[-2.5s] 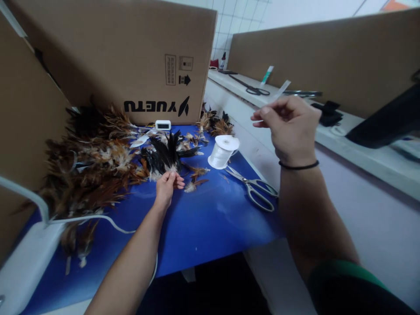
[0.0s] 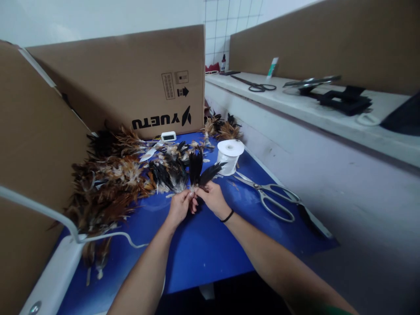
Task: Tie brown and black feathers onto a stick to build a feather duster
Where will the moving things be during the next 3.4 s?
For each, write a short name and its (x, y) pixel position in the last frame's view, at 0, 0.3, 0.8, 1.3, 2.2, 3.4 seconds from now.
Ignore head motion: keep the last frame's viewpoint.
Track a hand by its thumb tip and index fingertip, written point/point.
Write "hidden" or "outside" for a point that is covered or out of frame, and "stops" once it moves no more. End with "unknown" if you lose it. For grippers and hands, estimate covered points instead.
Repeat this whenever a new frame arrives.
bunch of black feathers: (199, 174) (199, 174) (194, 172) (199, 174) (199, 175) (180, 169)
left hand: (195, 192)/(195, 201) (194, 192)/(195, 202) (192, 191)/(194, 200) (192, 192)/(195, 202) (193, 192)/(194, 202) (183, 186)/(187, 192)

